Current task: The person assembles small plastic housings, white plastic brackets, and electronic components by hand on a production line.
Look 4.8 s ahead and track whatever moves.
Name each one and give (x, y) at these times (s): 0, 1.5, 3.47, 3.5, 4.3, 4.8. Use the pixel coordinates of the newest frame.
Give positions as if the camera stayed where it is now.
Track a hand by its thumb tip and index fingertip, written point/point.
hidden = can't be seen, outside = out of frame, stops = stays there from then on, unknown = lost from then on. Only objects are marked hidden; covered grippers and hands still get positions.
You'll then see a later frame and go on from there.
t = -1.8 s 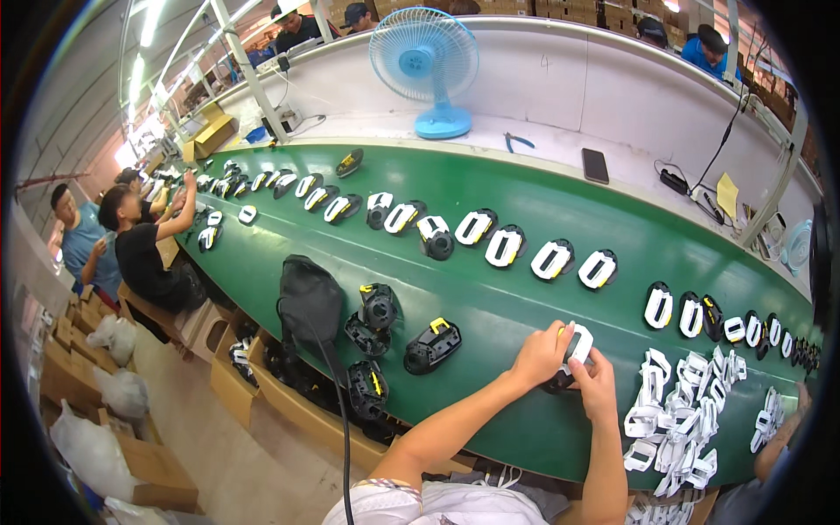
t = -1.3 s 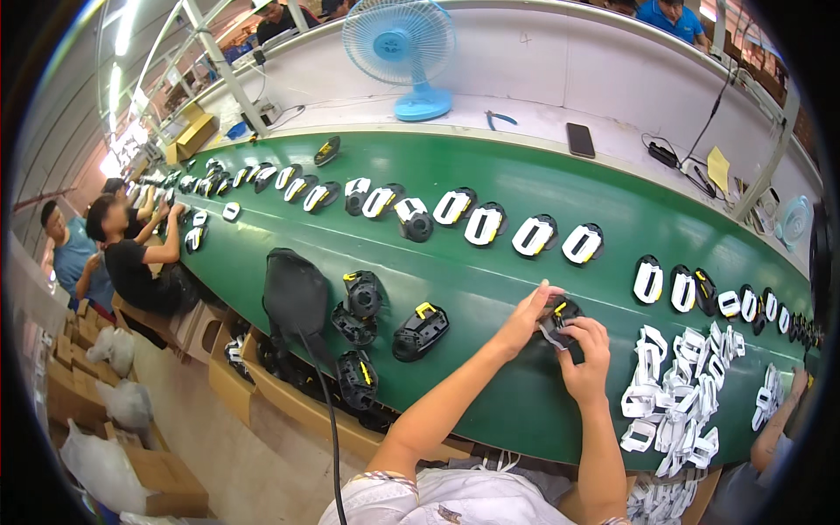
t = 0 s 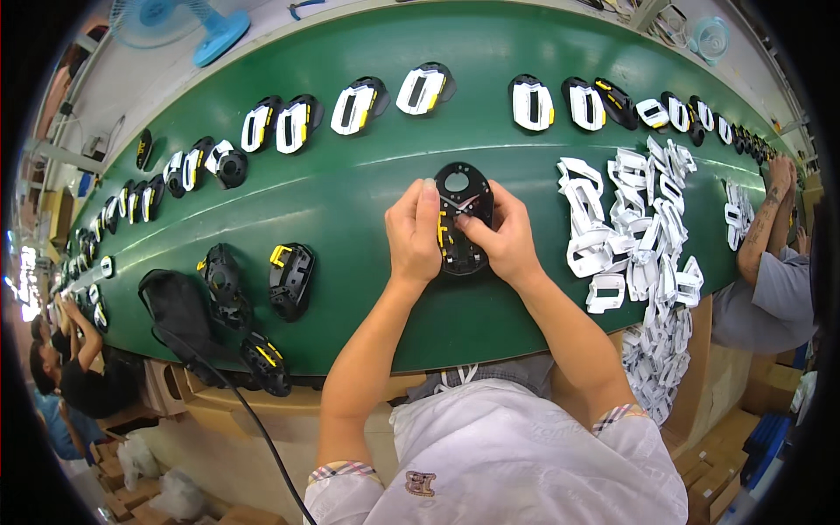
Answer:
black housing with white bracket: (462, 217) (447, 79) stops
left hand: (428, 182)/(437, 209) (555, 170)/(563, 151) (457, 200)/(455, 225) (459, 200)/(455, 225) (451, 200)/(450, 226) (445, 206)/(450, 226)
right hand: (462, 218)/(473, 211) (435, 218)/(438, 201) (469, 200)/(471, 221) (468, 201)/(471, 222) (468, 203)/(472, 227) (471, 201)/(472, 228)

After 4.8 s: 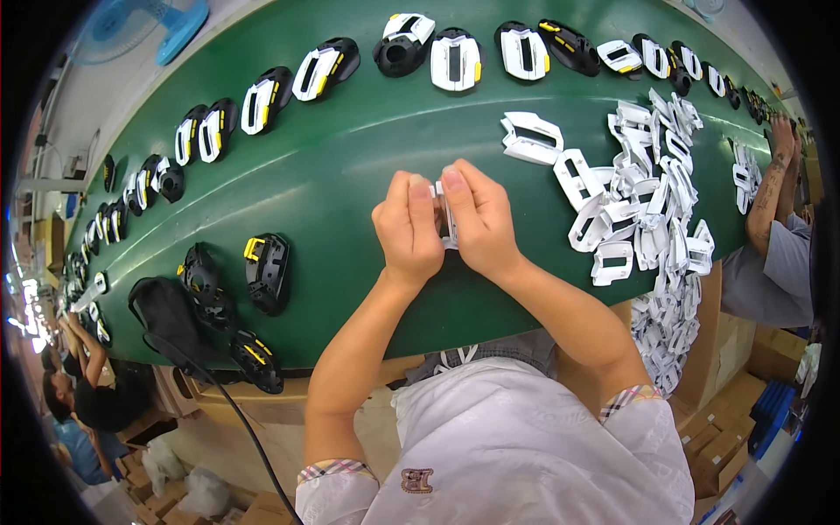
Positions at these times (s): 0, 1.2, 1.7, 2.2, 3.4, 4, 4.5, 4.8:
black housing with yellow clip: (570, 47) (570, 47) (549, 52) (489, 30) (426, 187) (406, 172) (437, 176) (442, 183)
white plastic bracket: (444, 214) (415, 188) (434, 163) (450, 156) (434, 170) hidden hidden hidden
left hand: (422, 182)/(430, 203) (395, 142)/(403, 151) (582, 61)/(518, 23) (520, 87)/outside (421, 165)/(420, 154) (373, 139)/(413, 142) (383, 144)/(417, 167) (385, 151)/(421, 168)
right hand: (451, 174)/(456, 204) (432, 177)/(429, 181) (434, 159)/(441, 147) (461, 138)/(452, 131) (442, 170)/(433, 156) (463, 200)/(424, 190) (438, 179)/(448, 174) (442, 181)/(454, 178)

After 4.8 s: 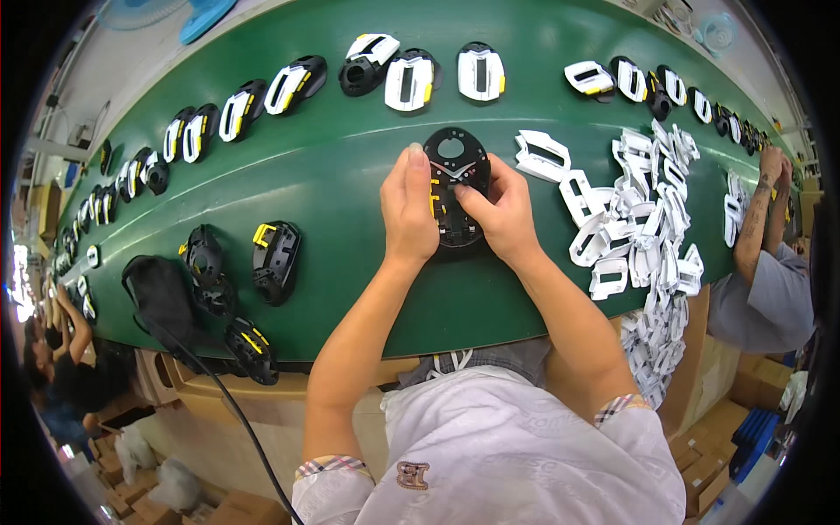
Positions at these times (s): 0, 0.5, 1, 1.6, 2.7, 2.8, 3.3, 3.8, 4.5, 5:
black housing with yellow clip: (455, 188) (448, 187) (433, 176) (486, 67) stops
white plastic bracket: (542, 156) (542, 156) (542, 156) (542, 156) (477, 168) (478, 188) (481, 197) stops
left hand: (413, 149)/(442, 170) (411, 152)/(429, 176) (424, 141)/(422, 130) (504, 108)/(488, 87) (482, 169)/(467, 153) (464, 155)/(464, 165) (474, 160)/(474, 177) (468, 161)/(469, 190) (467, 168)/(467, 198) (464, 170)/(469, 192)
right hand: (459, 184)/(470, 183) (452, 186)/(470, 186) (446, 181)/(463, 175) (432, 183)/(442, 163) (490, 144)/(477, 159) (490, 152)/(479, 173) (494, 165)/(496, 187) (494, 162)/(492, 192) stops

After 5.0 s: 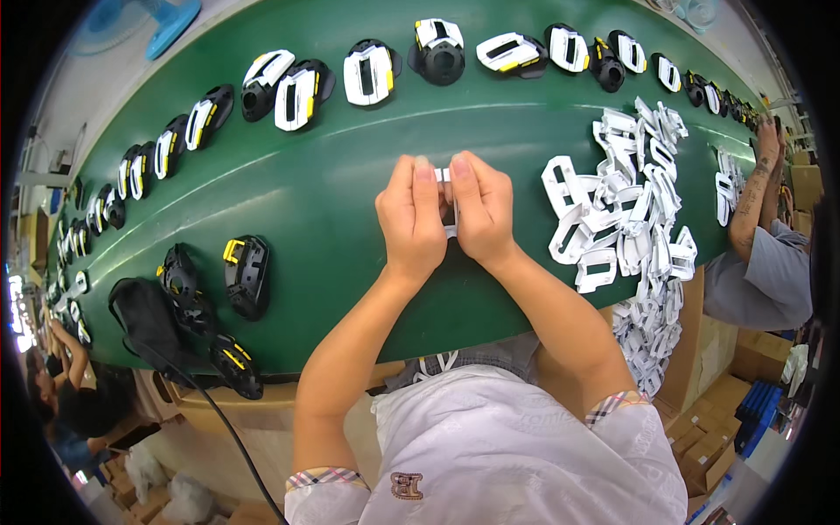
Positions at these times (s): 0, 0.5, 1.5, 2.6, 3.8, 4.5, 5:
white plastic bracket: (446, 202) (446, 198) (433, 200) (415, 152) (411, 182) hidden hidden
black housing with yellow clip: (247, 276) (247, 276) (247, 276) (391, 198) (398, 203) (383, 181) (399, 196)
left hand: (428, 166)/(436, 189) (431, 166)/(433, 183) (415, 155)/(421, 183) (355, 149)/(392, 147) (402, 186)/(395, 172) (372, 163)/(391, 162) (368, 168)/(389, 187)
right hand: (460, 162)/(459, 192) (456, 154)/(455, 189) (443, 158)/(443, 184) (433, 151)/(427, 121) (421, 176)/(414, 174) (439, 192)/(437, 146) (415, 192)/(429, 168)

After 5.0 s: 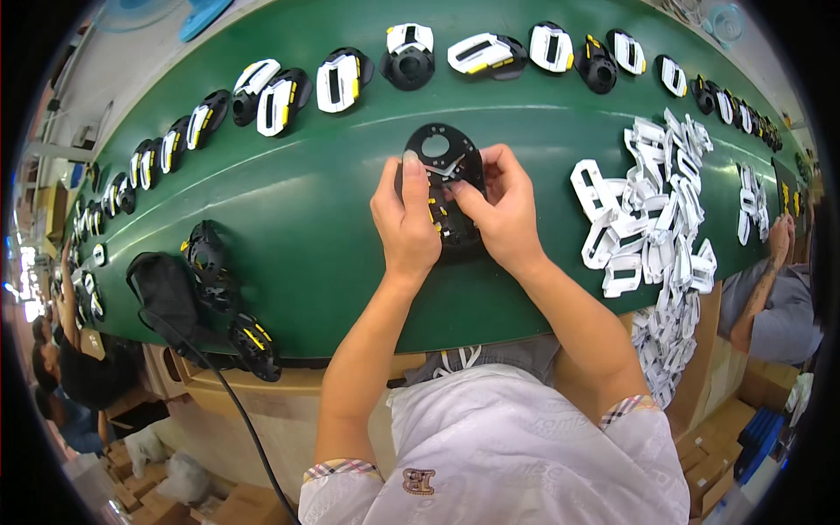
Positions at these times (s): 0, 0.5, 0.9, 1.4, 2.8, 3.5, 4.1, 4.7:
white plastic bracket: hidden hidden hidden (457, 157) hidden hidden (264, 67) (264, 67)
black housing with yellow clip: (444, 186) (447, 182) (445, 193) (418, 156) (269, 80) stops
white plastic bracket: (592, 189) (592, 189) (592, 189) (592, 189) (424, 125) (470, 195) (487, 198) (473, 199)
left hand: (414, 157)/(430, 179) (430, 162)/(404, 152) (424, 172)/(408, 161) (397, 152)/(405, 120) (405, 140)/(395, 134) (424, 154)/(438, 171) (459, 169)/(467, 192) (452, 175)/(458, 194)
right hand: (455, 186)/(469, 164) (454, 180)/(468, 167) (454, 197)/(470, 193) (457, 175)/(464, 148) (449, 169)/(453, 163) (449, 164)/(453, 180) (494, 165)/(486, 190) (485, 169)/(479, 196)

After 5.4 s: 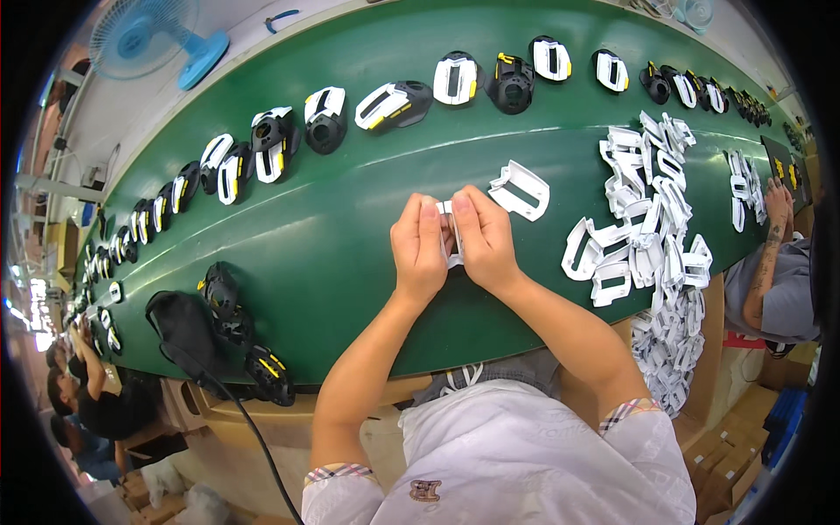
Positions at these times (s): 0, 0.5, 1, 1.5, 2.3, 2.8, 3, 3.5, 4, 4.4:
white plastic bracket: (449, 234) (438, 234) (435, 222) (457, 185) (452, 205) (424, 231) (418, 233) (422, 237) hidden hidden
black housing with yellow clip: (269, 375) (269, 375) (378, 300) (388, 200) (400, 216) (427, 252) (422, 250) (421, 246) (394, 223) (415, 233)
left hand: (431, 202)/(441, 226) (304, 355)/(276, 347) (352, 301)/(368, 288) (365, 197)/(380, 191) (394, 222)/(395, 207) (413, 222)/(421, 216) (416, 223)/(412, 217) (419, 231)/(418, 217) (382, 207)/(400, 212) (383, 211)/(387, 200)
right hand: (461, 198)/(460, 222) (454, 195)/(453, 209) (457, 194)/(449, 197) (483, 168)/(469, 157) (476, 179)/(461, 178) (434, 208)/(435, 195) (429, 213)/(432, 197) (437, 226)/(430, 219) (431, 261)/(408, 247) (426, 235)/(424, 209)

